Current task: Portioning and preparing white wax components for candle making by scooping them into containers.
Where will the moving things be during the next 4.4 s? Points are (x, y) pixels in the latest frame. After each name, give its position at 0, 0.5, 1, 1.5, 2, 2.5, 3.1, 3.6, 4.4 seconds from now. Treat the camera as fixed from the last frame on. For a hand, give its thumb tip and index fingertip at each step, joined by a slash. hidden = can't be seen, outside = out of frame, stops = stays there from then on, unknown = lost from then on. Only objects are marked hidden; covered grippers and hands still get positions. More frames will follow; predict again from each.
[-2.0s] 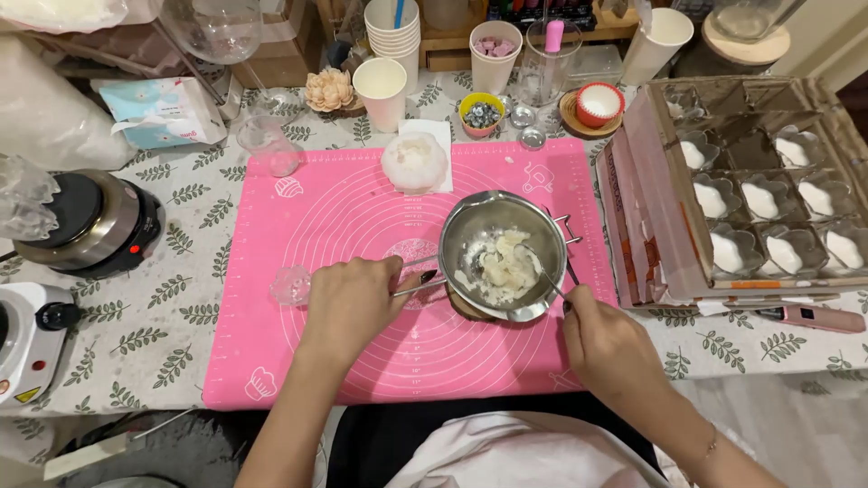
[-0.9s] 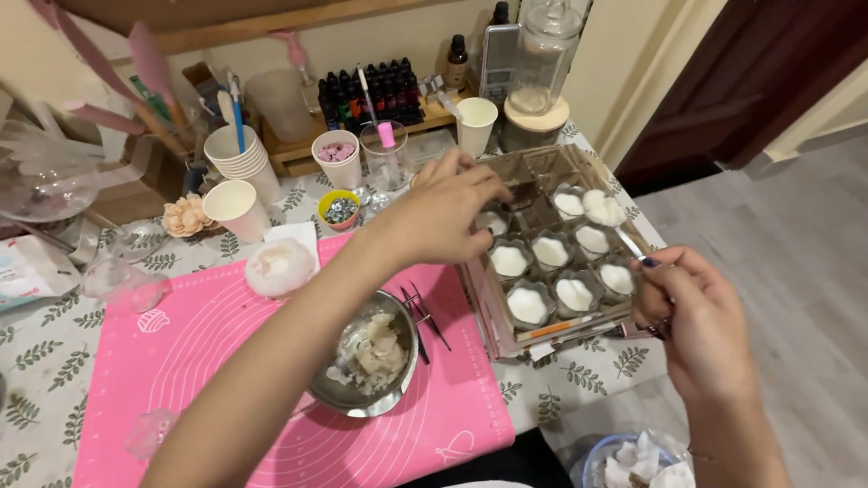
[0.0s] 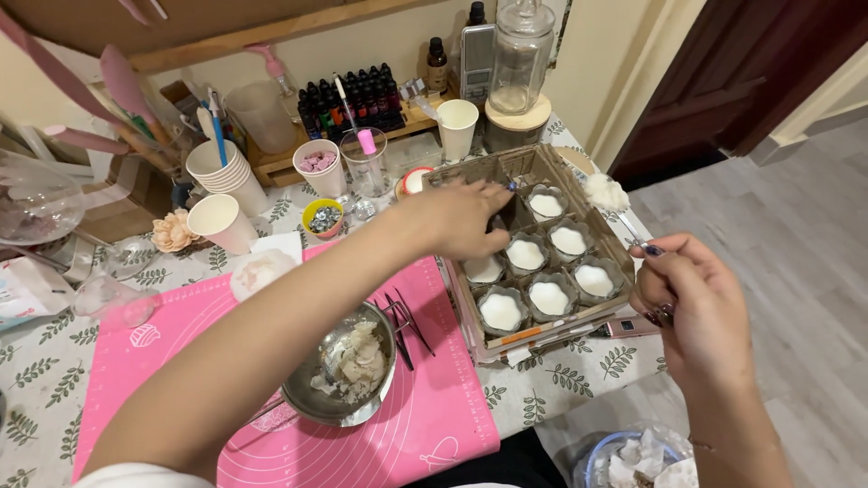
metal spoon: (625, 224) (613, 228) (595, 228) (606, 222) (584, 217) (407, 261) (358, 333) (321, 376) (324, 367)
small flower-shaped glass cup: (466, 224) (466, 224) (466, 224) (473, 215) (432, 185) (249, 307) (271, 385) (293, 385) (291, 368)
left hand: (501, 235)/(503, 188) (445, 236)/(465, 186) (449, 255)/(473, 204) (457, 235)/(469, 205) (443, 205)/(435, 156) (227, 309)/(259, 305) (295, 383)/(261, 363) (311, 387)/(278, 356) (318, 377)/(290, 344)
right hand: (656, 252)/(641, 251) (645, 256)/(629, 256) (630, 256)/(613, 255) (632, 253)/(618, 253) (612, 243)/(600, 246) (450, 297)/(436, 283) (404, 342)/(390, 335) (349, 381)/(352, 368) (343, 367)/(343, 391)

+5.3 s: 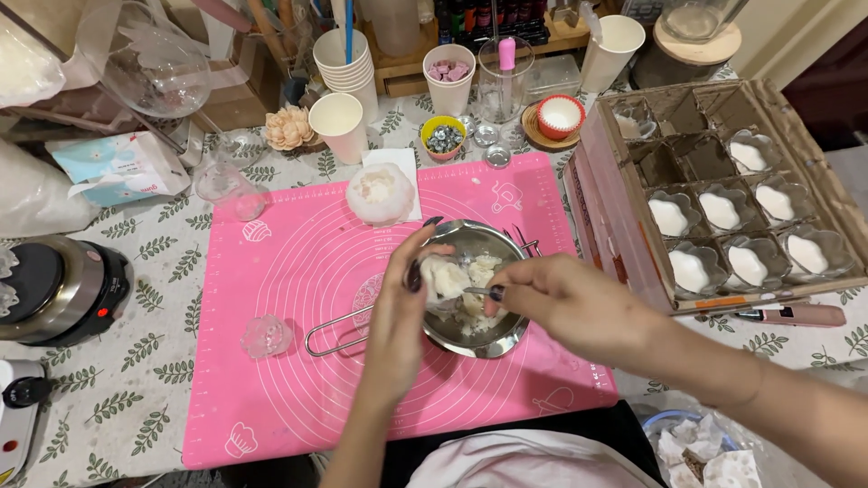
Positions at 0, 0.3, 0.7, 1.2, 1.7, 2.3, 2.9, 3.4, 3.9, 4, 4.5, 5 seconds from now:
metal spoon: (469, 290) (464, 290) (471, 292) (476, 289) (475, 293) (472, 284) (485, 281) (466, 284) (449, 288) (450, 293) (461, 284) (453, 277)
small flower-shaped glass cup: (439, 281) (434, 276) (442, 274) (441, 270) (437, 270) (415, 259) (434, 274) (441, 257) (434, 266) (440, 265) (433, 267) (419, 258)
left hand: (426, 277)/(432, 229) (404, 253)/(429, 248) (418, 254)/(441, 251) (421, 242)/(448, 249) (415, 246)/(441, 247) (379, 243)/(402, 233) (401, 250)/(439, 251) (408, 230)/(439, 257) (402, 235)/(441, 250) (408, 237)/(443, 252) (408, 216)/(451, 258) (384, 220)/(432, 238)
right hand: (505, 299)/(496, 323) (490, 303)/(468, 313) (498, 308)/(476, 315) (497, 302)/(479, 315) (494, 303)/(474, 315) (505, 300)/(483, 310) (518, 312)/(501, 286) (511, 300)/(500, 261) (496, 312)/(480, 270) (497, 312)/(478, 270) (515, 299)/(489, 264) (492, 281)/(468, 254)

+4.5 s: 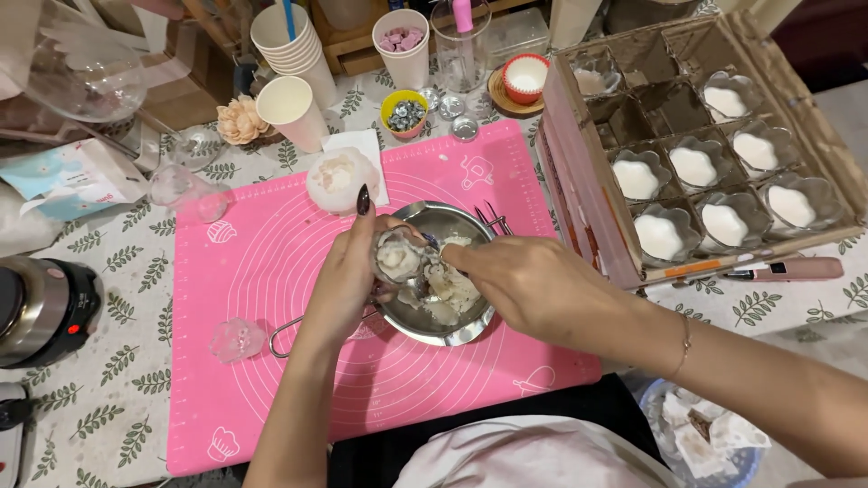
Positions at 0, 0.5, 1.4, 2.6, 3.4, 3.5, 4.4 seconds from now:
metal spoon: (425, 271) (414, 264) (413, 287) (420, 250) (422, 243) (421, 249) (401, 259)
small flower-shaped glass cup: (397, 255) (380, 247) (388, 269) (390, 247) (386, 245) (390, 247) (373, 242)
left hand: (364, 204)/(416, 244) (337, 210)/(393, 224) (382, 213)/(407, 252) (370, 200)/(396, 230) (343, 199)/(398, 229) (342, 203)/(397, 227) (330, 219)/(374, 220)
right hand: (483, 281)/(452, 248) (456, 265)/(429, 239) (468, 289)/(430, 253) (441, 237)/(415, 230) (444, 254)/(428, 273) (443, 259)/(426, 274) (425, 274)/(413, 284)

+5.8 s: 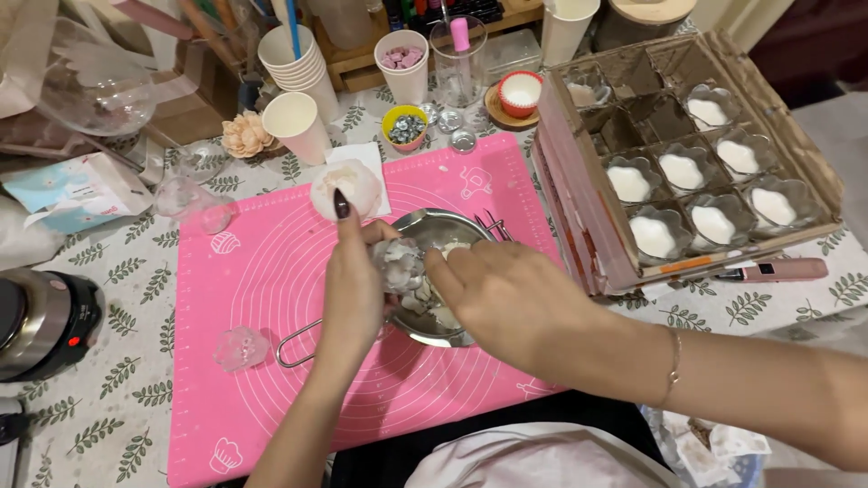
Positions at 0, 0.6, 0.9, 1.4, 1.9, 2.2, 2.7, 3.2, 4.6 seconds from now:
metal spoon: hidden (416, 269) (411, 273) (399, 270) (394, 266) (410, 260) (509, 299) (517, 290) (511, 302)
small flower-shaped glass cup: (397, 264) (389, 264) (385, 269) (373, 256) (373, 245) (348, 247) (360, 281) (369, 277) (350, 295)
left hand: (337, 207)/(404, 254) (331, 213)/(395, 249) (334, 212)/(399, 250) (301, 229)/(376, 236) (311, 239)/(360, 226) (290, 253)/(335, 230) (307, 271)/(355, 264) (312, 263)/(368, 263) (280, 253)/(365, 274)
right hand: (467, 299)/(445, 271) (442, 295)/(436, 282) (443, 278)/(436, 286) (425, 278)/(412, 296) (422, 281)/(403, 295) (435, 281)/(410, 293) (509, 313)/(513, 289) (527, 329)/(526, 313) (517, 300)/(514, 286)

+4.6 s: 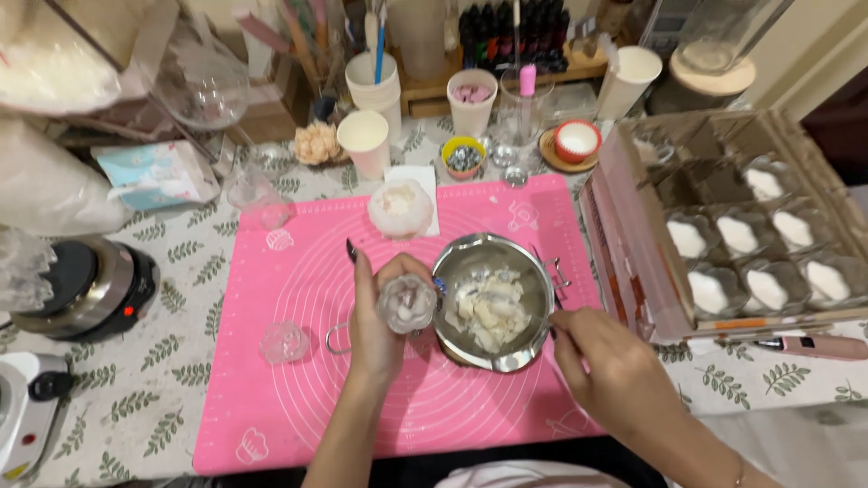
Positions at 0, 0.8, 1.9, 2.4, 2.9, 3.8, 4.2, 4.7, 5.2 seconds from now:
metal spoon: (538, 339) (523, 321) stops
small flower-shaped glass cup: (407, 304) (274, 292) (268, 250) (284, 262) (299, 245) (279, 262) (272, 262) (313, 278) (430, 311)
flat wooden stick: hidden (361, 29) (361, 29) hidden hidden hidden hidden (373, 79) (436, 310)
left hand: (353, 255)/(423, 286) (212, 276)/(281, 274) (307, 265)/(269, 224) (308, 281)/(266, 235) (325, 264)/(280, 201) (305, 277)/(256, 225) (304, 270)/(256, 228) (347, 294)/(312, 252) (456, 330)/(429, 285)
right hand: (562, 332)/(562, 319) (539, 216)/(535, 199) (402, 53)/(405, 22) (364, 10)/outside (356, 45)/(349, 44) (349, 56)/(337, 61) (315, 2)/(306, 4) (430, 50)/(414, 51) (529, 356)/(473, 308)

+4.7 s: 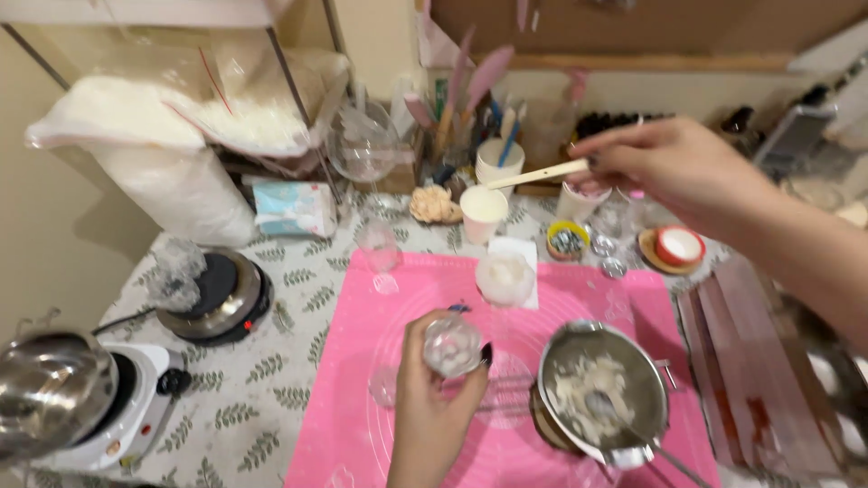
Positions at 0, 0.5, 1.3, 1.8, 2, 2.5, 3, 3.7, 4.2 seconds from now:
small flower-shaped glass cup: (452, 346) (575, 410) (616, 418) (596, 420) (596, 418) (596, 411) (583, 406) (572, 400) (544, 385)
flat wooden stick: (538, 174) (616, 422) (661, 428) (641, 418) (660, 426) (624, 413) (651, 417) (619, 422) (561, 416)
left hand: (483, 369)/(454, 319) (600, 436)/(577, 382) (626, 439)/(606, 381) (625, 432)/(604, 383) (616, 426)/(601, 382) (608, 399)/(591, 369) (601, 398)/(582, 367) (593, 392)/(576, 364) (568, 369)/(544, 349)
right hand: (603, 161)/(578, 156) outside/(653, 428) (677, 467)/(689, 445) (665, 429)/(643, 404) (693, 461)/(688, 436) (647, 433)/(649, 410) (674, 445)/(667, 408) (632, 431)/(623, 419) (583, 441)/(573, 439)

